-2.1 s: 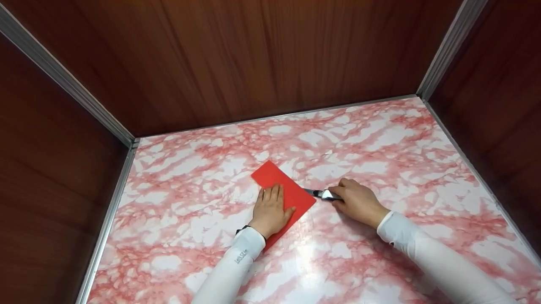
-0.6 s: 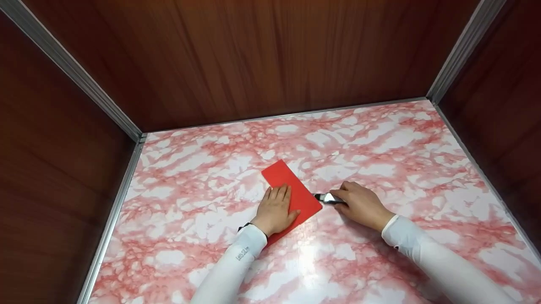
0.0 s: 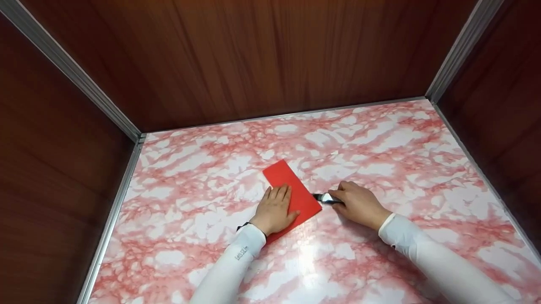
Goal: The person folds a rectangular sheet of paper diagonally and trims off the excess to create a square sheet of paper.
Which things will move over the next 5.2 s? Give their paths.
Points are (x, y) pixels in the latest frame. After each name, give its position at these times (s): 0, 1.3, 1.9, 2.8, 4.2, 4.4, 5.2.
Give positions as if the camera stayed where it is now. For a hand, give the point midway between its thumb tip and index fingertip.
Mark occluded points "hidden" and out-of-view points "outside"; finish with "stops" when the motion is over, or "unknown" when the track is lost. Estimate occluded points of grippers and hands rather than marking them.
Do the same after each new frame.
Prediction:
utility knife: (326, 198) (330, 195) (323, 194) (326, 190) (320, 190) (318, 190) (322, 187)
right hand: (334, 197) (337, 195) (330, 193) (334, 190) (327, 192) (326, 190) (329, 187)

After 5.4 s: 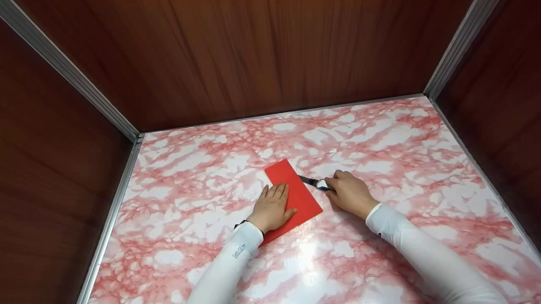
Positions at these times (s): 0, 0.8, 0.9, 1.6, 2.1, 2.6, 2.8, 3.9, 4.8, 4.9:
utility knife: (322, 184) (319, 184) (318, 184) (313, 181) (314, 180) (314, 179) (314, 179) (309, 176) stops
right hand: (329, 185) (326, 184) (325, 184) (321, 181) (323, 183) (323, 182) (323, 181) (317, 178) stops

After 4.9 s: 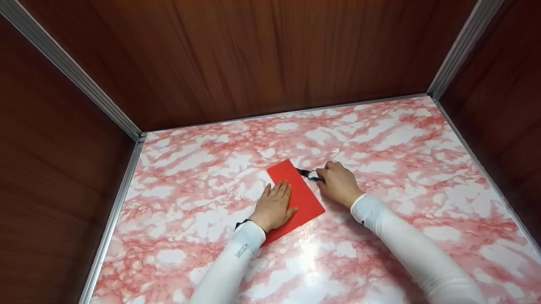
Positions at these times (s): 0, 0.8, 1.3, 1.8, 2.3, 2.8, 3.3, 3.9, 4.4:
utility knife: (314, 175) (309, 173) (311, 171) (307, 169) (304, 167) (308, 164) (327, 158) (368, 166) (367, 168)
right hand: (322, 177) (317, 173) (321, 173) (317, 170) (314, 169) (317, 167) (337, 161) (375, 167) (374, 169)

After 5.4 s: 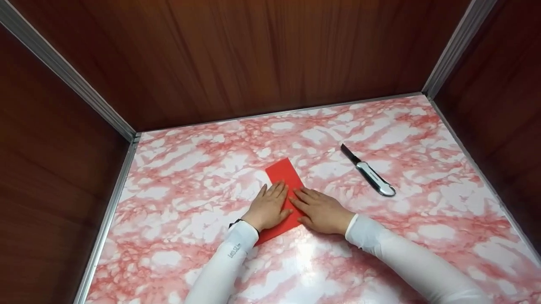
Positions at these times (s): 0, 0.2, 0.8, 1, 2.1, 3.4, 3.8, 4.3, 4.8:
red paper sheet: (288, 205) (290, 208) (293, 203) (293, 201) (296, 195) (298, 196) (293, 197) (287, 192) (286, 195)
narrow red paper strip: (291, 184) (291, 184) (305, 184) (318, 184) (337, 185) (340, 180) stops
left hand: (294, 195) (295, 199) (294, 210) (294, 211) (292, 204) (282, 187) (285, 195) (259, 179) (257, 180)
right hand: (298, 206) (298, 206) (310, 203) (322, 200) (336, 195) (313, 174) (312, 174) (318, 177) (315, 183)

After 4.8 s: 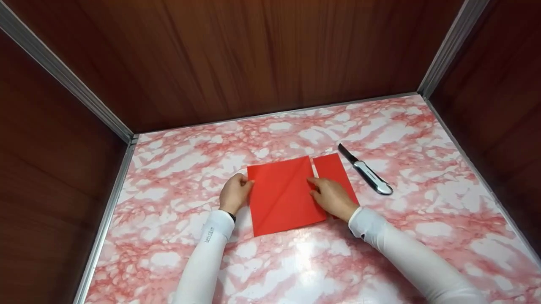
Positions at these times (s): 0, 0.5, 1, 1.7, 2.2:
left hand: (255, 180) (257, 182) (259, 173) (290, 198) (290, 198)
right hand: (313, 182) (313, 187) (315, 192) (314, 191) (295, 191)

